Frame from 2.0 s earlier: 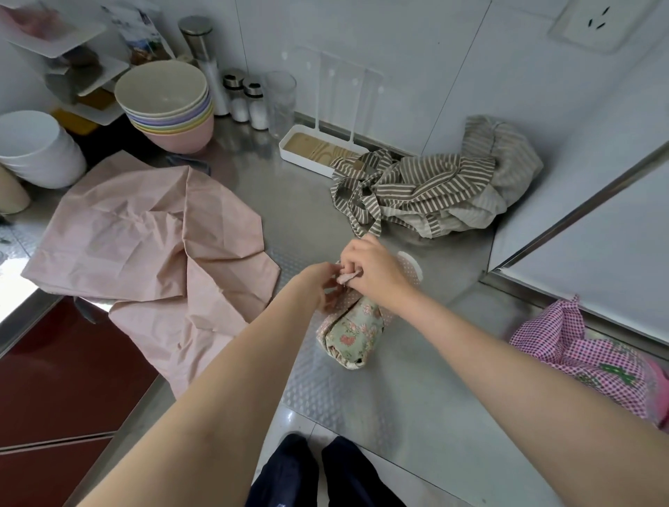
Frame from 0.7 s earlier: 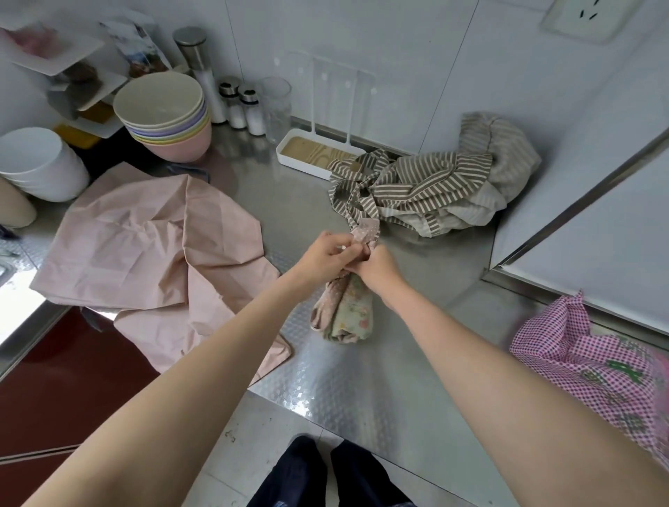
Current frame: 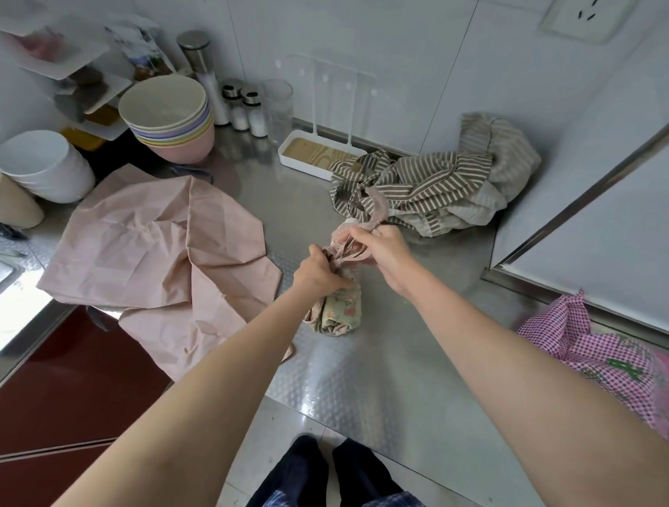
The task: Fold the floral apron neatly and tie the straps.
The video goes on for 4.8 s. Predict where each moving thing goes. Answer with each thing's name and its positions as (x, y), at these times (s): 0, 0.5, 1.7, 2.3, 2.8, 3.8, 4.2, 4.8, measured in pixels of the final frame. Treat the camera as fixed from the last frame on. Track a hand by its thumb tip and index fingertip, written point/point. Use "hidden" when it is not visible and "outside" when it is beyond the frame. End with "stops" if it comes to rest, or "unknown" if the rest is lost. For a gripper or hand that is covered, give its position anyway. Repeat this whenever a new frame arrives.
rolled floral apron: (341, 293) (341, 302) (354, 307) (349, 304) (350, 299) (358, 323) (362, 321) (351, 318)
left hand: (354, 281)/(323, 260) (350, 299)/(334, 272) (347, 291)/(328, 288) (341, 282)/(339, 271) (355, 266)/(349, 255) (324, 277)/(334, 280) (318, 270)/(329, 272) (326, 261)/(326, 252)
right hand: (347, 232)/(341, 241) (352, 222)/(345, 237) (367, 242)/(360, 260) (360, 238)/(353, 254) (338, 228)/(342, 237) (342, 258)/(343, 288) (351, 253)/(350, 277) (329, 253)/(332, 261)

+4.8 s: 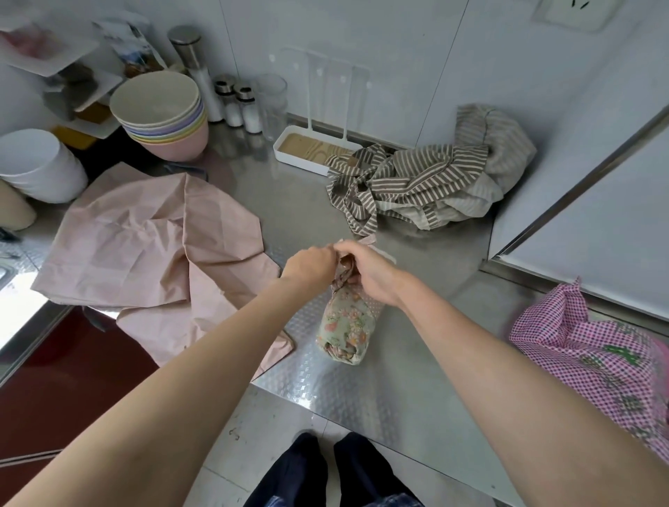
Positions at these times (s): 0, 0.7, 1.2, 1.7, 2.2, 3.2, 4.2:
rolled floral apron: (351, 312) (357, 316) (358, 317) (357, 318) (354, 313) (350, 303) (357, 299)
left hand: (325, 255)/(324, 247) (333, 256)/(334, 266) (348, 252)/(346, 267) (338, 271)/(338, 277) (316, 258)/(320, 265) (355, 234)/(352, 240) (328, 250)/(333, 258)
right hand: (328, 247)/(331, 255) (336, 281)/(332, 269) (358, 256)/(351, 240) (347, 273)/(348, 270) (337, 273)/(338, 272) (332, 255)/(330, 252) (346, 251)/(341, 248)

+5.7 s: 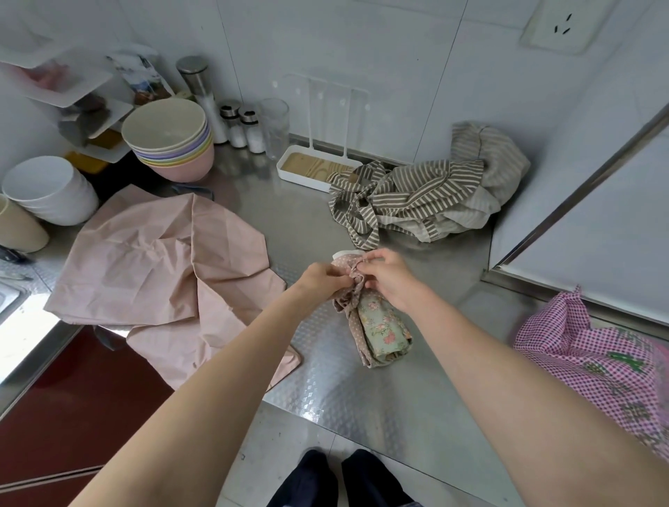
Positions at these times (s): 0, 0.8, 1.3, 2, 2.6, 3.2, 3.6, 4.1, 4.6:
left hand: (353, 284)/(351, 284) (350, 275)/(355, 280) (339, 276)/(346, 284) (347, 269)/(342, 278) (355, 280)/(356, 285) (360, 277)/(356, 282) (350, 262)/(353, 275) (352, 277)/(353, 280) (343, 278)/(348, 282)
right hand: (357, 271)/(358, 260) (354, 267)/(348, 265) (353, 287)/(346, 282) (341, 268)/(350, 276) (358, 263)/(352, 258) (369, 281)/(360, 271) (356, 259)/(349, 255) (379, 261)/(376, 279) (366, 271)/(372, 287)

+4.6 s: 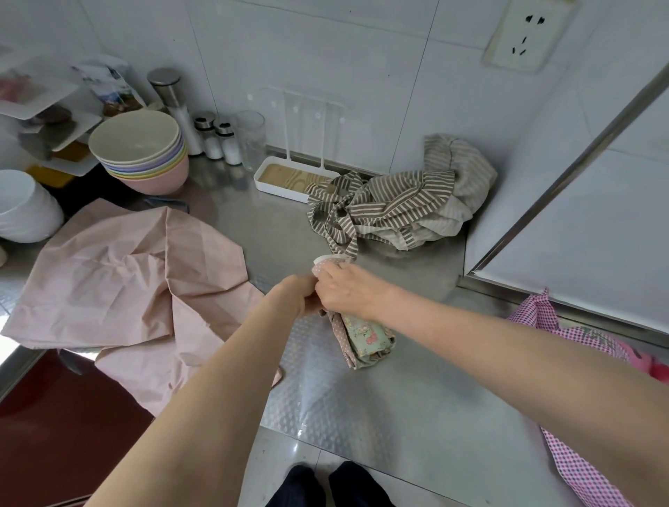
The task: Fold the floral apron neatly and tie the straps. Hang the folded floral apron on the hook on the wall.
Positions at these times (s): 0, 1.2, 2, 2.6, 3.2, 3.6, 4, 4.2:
rolled floral apron: (359, 326) (338, 313) outside hidden hidden hidden hidden hidden
left hand: (323, 288)/(328, 293) (342, 304)/(337, 295) outside unknown
right hand: (344, 281)/(352, 297) (328, 270)/(340, 279) outside unknown

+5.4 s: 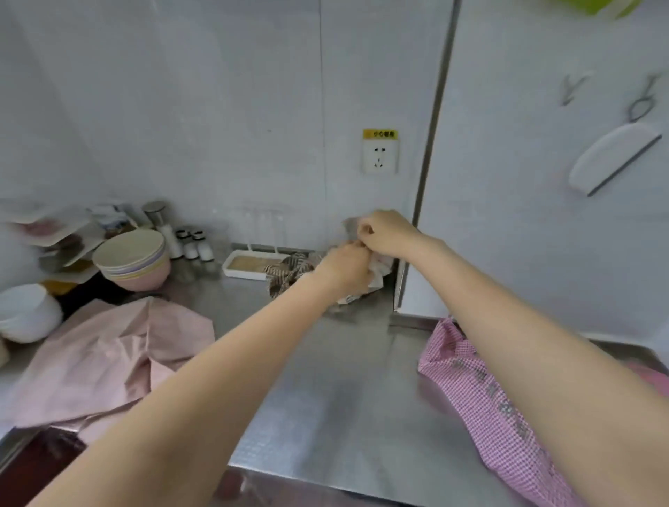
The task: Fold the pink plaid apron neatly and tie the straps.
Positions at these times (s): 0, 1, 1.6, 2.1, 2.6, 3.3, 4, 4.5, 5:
pink plaid apron: (502, 418) (291, 340) (247, 305) (302, 355) (333, 387) (289, 335) (186, 269) (187, 256) (156, 242)
left hand: (365, 265)/(369, 245) (313, 276)/(303, 273) (292, 219)/(290, 216) (325, 287)/(325, 290) (281, 361)/(260, 351) (270, 279)/(257, 240) (217, 190)/(229, 185) (206, 143)/(197, 154) (209, 142)/(198, 137)
right hand: (365, 229)/(363, 244) (308, 206)/(301, 198) (370, 205)/(371, 206) (423, 315)/(421, 314) (329, 338)/(323, 345) (297, 232)/(288, 239) (257, 108)/(232, 135) (294, 109)/(278, 139) (208, 45)/(198, 56)

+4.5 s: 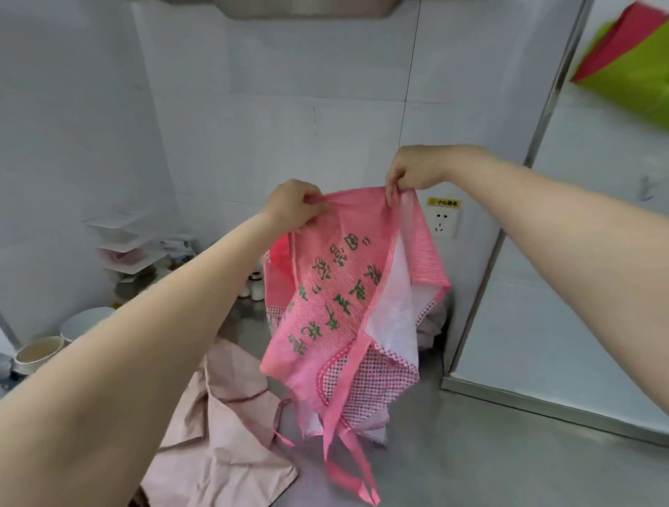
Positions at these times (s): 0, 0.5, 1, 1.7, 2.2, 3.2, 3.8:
pink plaid apron: (345, 308) (332, 294) (329, 291) (359, 292) (295, 298) (343, 286) (322, 297)
left hand: (326, 204)/(318, 213) (334, 205)/(325, 200) (290, 221)/(303, 222) (341, 261)/(330, 270) (278, 190)/(287, 184) (245, 212)/(250, 208) (221, 210)/(229, 207)
right hand: (408, 184)/(389, 206) (353, 133)/(339, 139) (374, 138)/(359, 136) (363, 108)/(369, 124) (362, 247)/(357, 233) (440, 198)/(444, 185) (397, 232)/(398, 225)

